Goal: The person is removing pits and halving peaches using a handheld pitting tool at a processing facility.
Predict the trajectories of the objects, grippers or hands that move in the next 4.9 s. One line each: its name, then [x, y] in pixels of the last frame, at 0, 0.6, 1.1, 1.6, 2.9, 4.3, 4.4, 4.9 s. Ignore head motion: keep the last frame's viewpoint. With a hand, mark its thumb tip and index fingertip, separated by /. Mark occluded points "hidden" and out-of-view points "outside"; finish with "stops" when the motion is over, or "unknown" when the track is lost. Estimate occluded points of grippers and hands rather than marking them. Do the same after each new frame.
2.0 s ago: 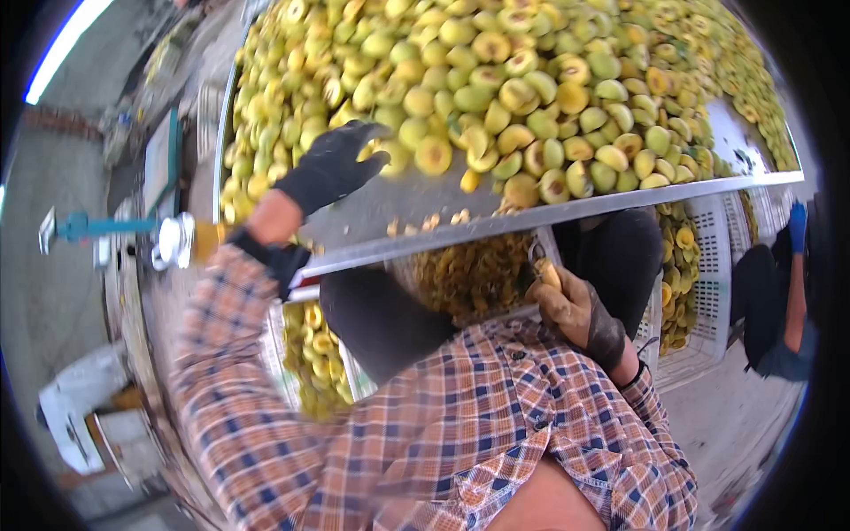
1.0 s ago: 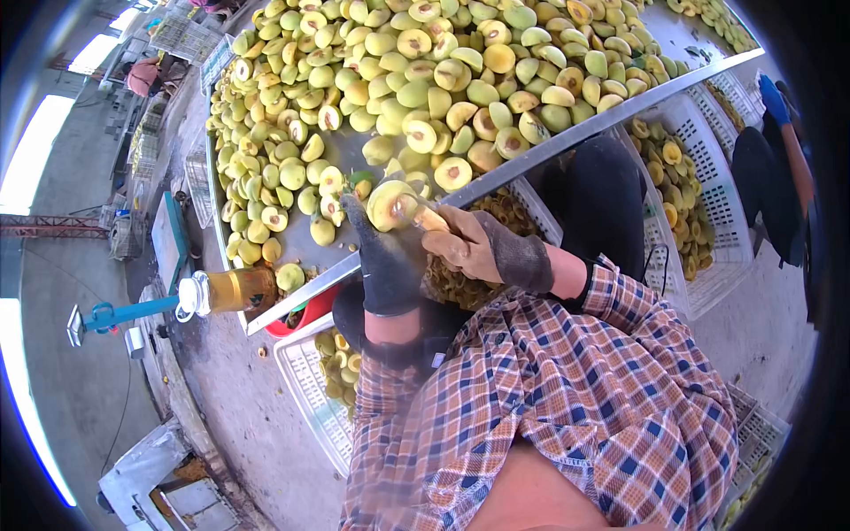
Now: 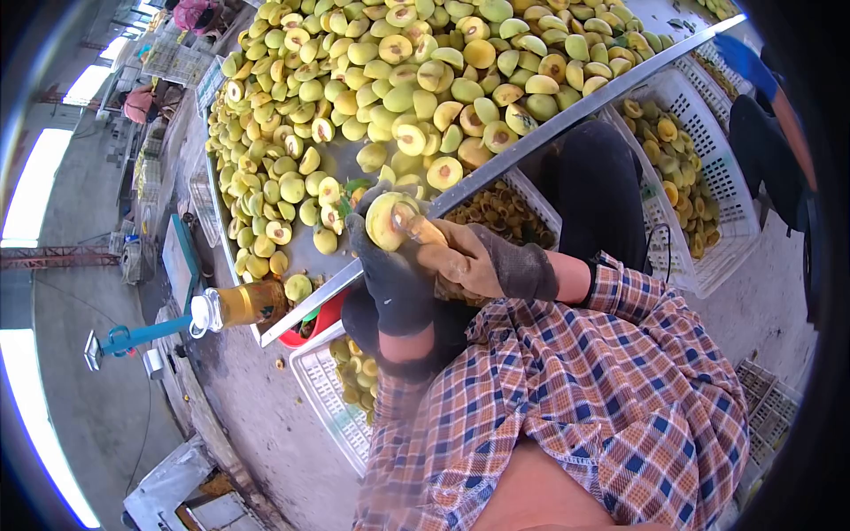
wooden-handled pitting tool: [422, 230] [424, 243] [429, 259] [450, 259] [451, 220] hidden hidden [486, 215]
yellow-green peach half: [392, 219] [401, 229] [409, 236] [370, 214] [434, 249] hidden hidden hidden
left hand: [360, 217]/[388, 187] [386, 224]/[383, 203] [379, 214]/[411, 213] [340, 196]/[355, 187] [420, 216]/[403, 197] [418, 131]/[416, 121] [395, 141]/[393, 134] [308, 285]/[304, 275]
right hand: [423, 255]/[419, 258] [423, 266]/[438, 288] [437, 281]/[450, 300] [454, 272]/[455, 263] [448, 237]/[443, 242] [481, 230]/[472, 243] [478, 235]/[468, 245] [491, 214]/[484, 240]

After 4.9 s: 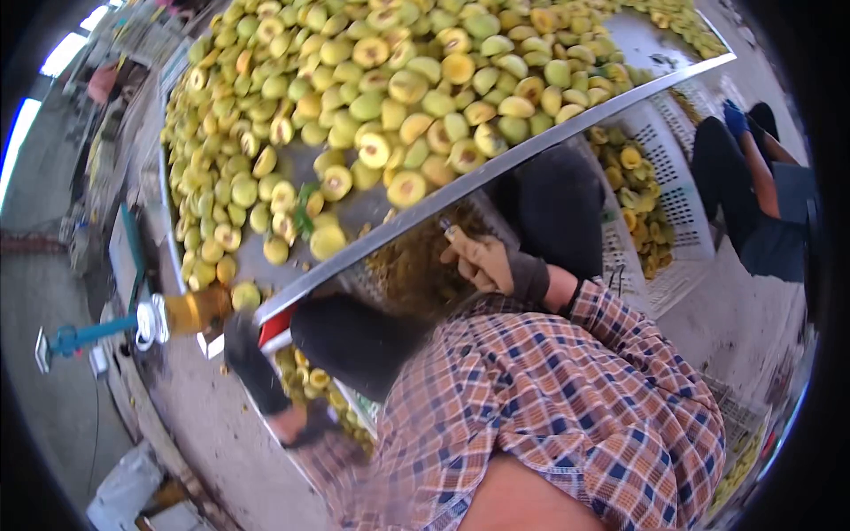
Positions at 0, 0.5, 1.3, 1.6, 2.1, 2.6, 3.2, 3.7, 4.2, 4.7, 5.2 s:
wooden-handled pitting tool: [453, 235] [460, 217] [428, 228] [427, 249] [432, 248] [440, 232] [476, 205] [442, 209] [440, 232] [436, 273] [448, 248]
yellow-green peach half: [406, 189] [395, 174] [407, 208] [418, 219] [351, 203] [355, 198] [378, 215] [400, 232] [419, 248] [405, 272] hidden
yellow peach half: hidden hidden hidden hidden hidden [403, 183] [423, 152] [403, 189] [412, 209] [398, 234] hidden
left hand: [256, 298]/[252, 287] [404, 178]/[395, 166] [383, 187]/[404, 178] [386, 177]/[420, 195] [329, 181]/[343, 176] [361, 170]/[357, 159] [439, 162]/[424, 129] [389, 226]/[385, 186] [397, 195]/[416, 199] [371, 218]/[394, 214] [280, 385]/[275, 386]
right hand: [460, 235]/[448, 260] [464, 228]/[459, 249] [427, 244]/[418, 263] [434, 280]/[432, 300] [438, 264]/[440, 254] [444, 249]/[436, 254] [478, 222]/[468, 232] [449, 231]/[444, 226] [440, 248]/[433, 253] [446, 284]/[453, 296] [460, 261]/[465, 267]

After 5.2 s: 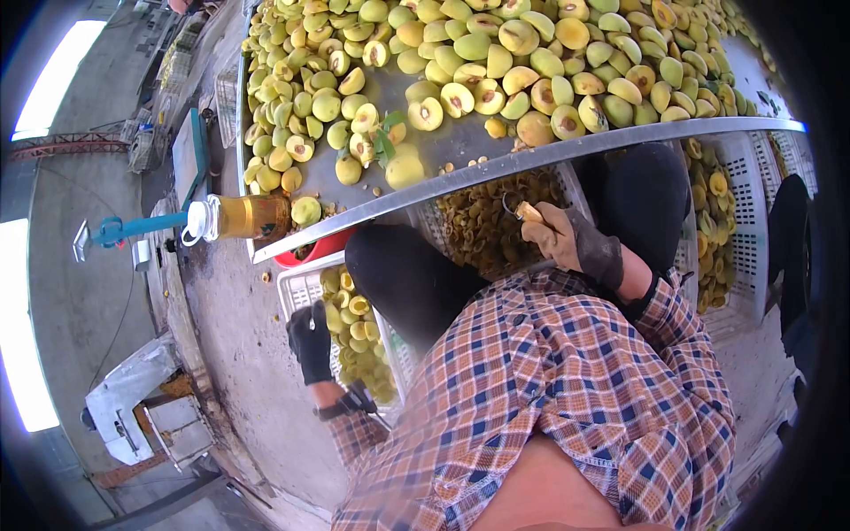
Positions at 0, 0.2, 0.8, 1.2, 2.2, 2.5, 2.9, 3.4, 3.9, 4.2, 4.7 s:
wooden-handled pitting tool: [525, 211] [523, 213] [500, 188] [501, 169] [507, 219] [506, 214] [501, 197] [480, 223] [499, 223] [502, 193] [485, 197]
large pale green peach half: [405, 171] [405, 171] [454, 172] [459, 167] [478, 203] [479, 200] [482, 173] [480, 194] [428, 172] [404, 163] [449, 221]
yellow-green peach half: hidden hidden hidden hidden [433, 142] [433, 142] [433, 142] [433, 142] [421, 143] [416, 130] [458, 180]
left hand: [316, 306]/[311, 307] [330, 247]/[328, 241] [458, 169]/[452, 135] [479, 175]/[473, 152] [487, 199]/[462, 147] [489, 190]/[468, 141] [426, 142]/[480, 135] [440, 153]/[489, 171] [430, 159]/[414, 128] [403, 122]/[412, 114] [448, 179]/[455, 154]
right hand: [534, 228]/[537, 235] [530, 233]/[532, 239] [499, 208]/[492, 214] [502, 191]/[505, 181] [506, 243]/[500, 209] [503, 239]/[493, 216] [499, 212]/[492, 233] [490, 252]/[496, 261] [497, 244]/[504, 254] [500, 212]/[499, 226] [484, 215]/[484, 220]

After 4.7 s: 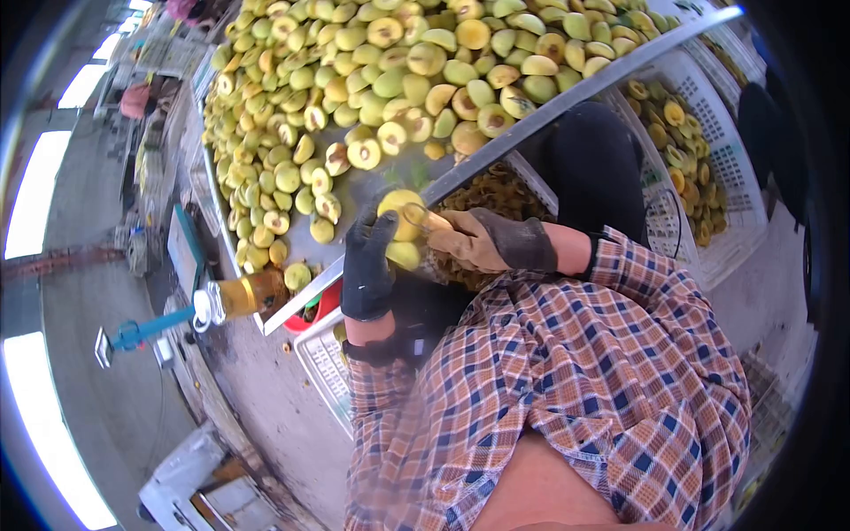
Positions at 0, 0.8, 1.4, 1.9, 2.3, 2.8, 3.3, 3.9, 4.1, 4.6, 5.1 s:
wooden-handled pitting tool: [432, 220] [446, 236] [461, 209] [443, 181] [445, 203] [455, 238] [454, 198] [433, 180] [436, 188] [448, 222] [457, 238]
yellow peach half: hidden hidden [451, 149] [409, 169] [421, 183] [385, 185] [387, 192] [390, 202] [391, 206] [423, 236] [406, 242]
yellow-green peach half: hidden hidden [365, 151] [365, 151] [365, 151] [365, 151] [366, 152] [413, 164] [415, 169] [429, 196] [402, 208]
left hand: [390, 217]/[394, 191] [317, 217]/[308, 210] [460, 155]/[442, 133] [418, 172]/[407, 146] [403, 175]/[415, 161] [353, 172]/[375, 161] [371, 156]/[357, 144] [407, 170]/[400, 165] [413, 181]/[396, 173] [418, 197]/[426, 179] [369, 208]/[401, 195]
right hand: [433, 237]/[439, 241] [457, 251]/[455, 255] [459, 226]/[462, 233] [445, 198]/[451, 218] [443, 221]/[448, 238] [461, 253]/[466, 246] [459, 216]/[461, 231] [434, 201]/[431, 203] [434, 211]/[426, 207] [451, 248]/[461, 254] [461, 255]/[468, 252]

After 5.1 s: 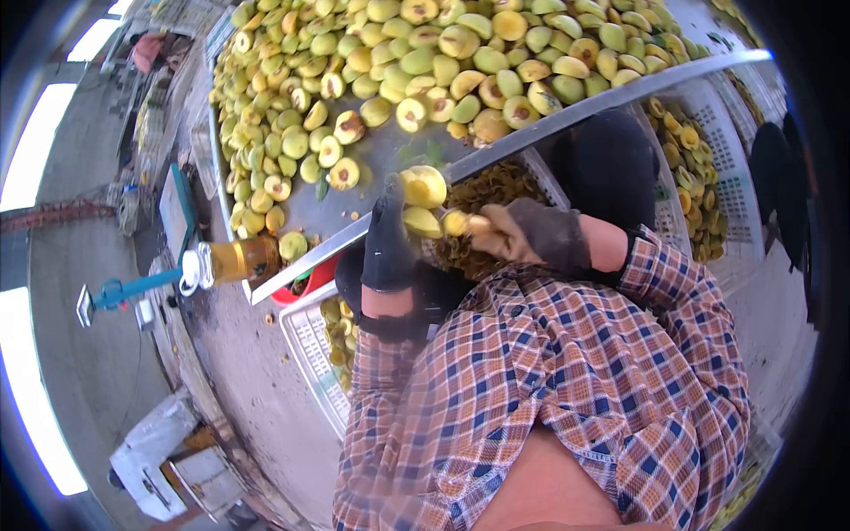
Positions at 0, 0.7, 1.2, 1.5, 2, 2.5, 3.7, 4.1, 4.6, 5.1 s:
wooden-handled pitting tool: [474, 224] [474, 214] [431, 196] [441, 191] [436, 206] [447, 229] [474, 167] [471, 207] [474, 233] [486, 210]
yellow peach half: [344, 174] [341, 173] [394, 174] [416, 178] [410, 187] [409, 182] [443, 202] [415, 235] hidden hidden
yellow-green peach half: [410, 115] [410, 115] [410, 115] [410, 115] [410, 115] [410, 115] [446, 147] [443, 189] [457, 208] hidden
left hand: [388, 180]/[421, 172] [330, 194]/[314, 183] [382, 173]/[384, 150] [385, 172]/[413, 151] [374, 183]/[408, 156] [379, 161]/[409, 152] [446, 160]/[444, 139] [425, 165]/[447, 176] [467, 202]/[467, 200] [281, 323]/[297, 313]
right hand: [477, 242]/[483, 240] [483, 222]/[481, 250] [438, 213]/[442, 231] [442, 211]/[439, 209] [438, 236]/[442, 249] [464, 254]/[457, 266] [476, 181]/[477, 219] [471, 223]/[471, 237] [489, 253]/[489, 274] [498, 229]/[491, 236]

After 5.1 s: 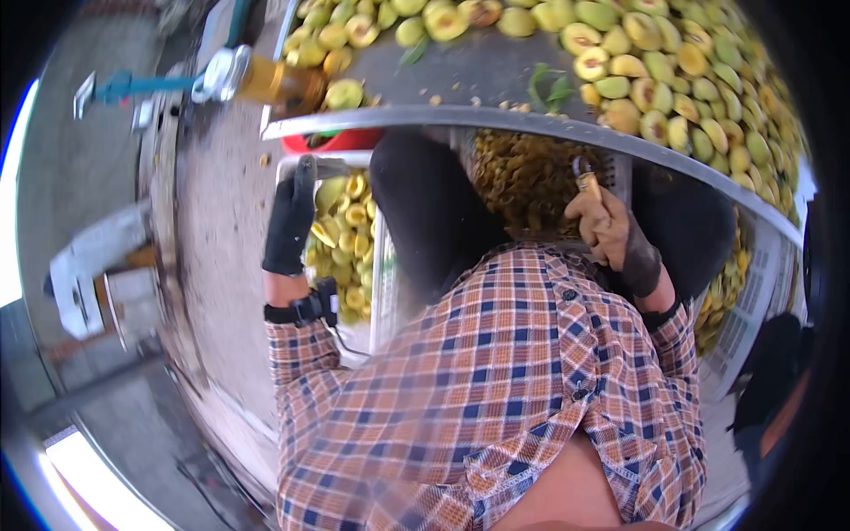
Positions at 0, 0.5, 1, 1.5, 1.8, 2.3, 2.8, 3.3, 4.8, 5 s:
wooden-handled pitting tool: [587, 183] [592, 197] [594, 126] [584, 147] [573, 153] [589, 175] [642, 148] [603, 165] [592, 185] [584, 185]
yellow-green peach half: [446, 23] [450, 26] [577, 88] [592, 120] [598, 133] [567, 85] [570, 88] hidden hidden hidden
pale green peach half: hidden [552, 35] [552, 35] [552, 35] [552, 35] [572, 57] [563, 58] [572, 124] hidden hidden
blemished green peach half: [344, 94] [344, 94] [344, 94] [344, 94] [344, 94] [344, 94] [344, 94] [344, 94] [364, 90] [386, 76]
left hand: [306, 167]/[327, 165] [436, 32]/[422, 13] [532, 99]/[560, 49] [579, 95]/[582, 90] [580, 90]/[590, 119] [575, 78]/[582, 60] [569, 72]/[579, 53] [597, 94]/[598, 116] [371, 78]/[354, 67] [360, 64]/[366, 59]
right hand: [588, 207]/[574, 208] [584, 221]/[577, 220] [591, 144]/[571, 168] [574, 165]/[555, 175] [566, 173]/[544, 189] [582, 197]/[563, 201] [646, 159]/[616, 178] [606, 171]/[579, 197] [587, 206]/[580, 214] [583, 199]/[573, 212]

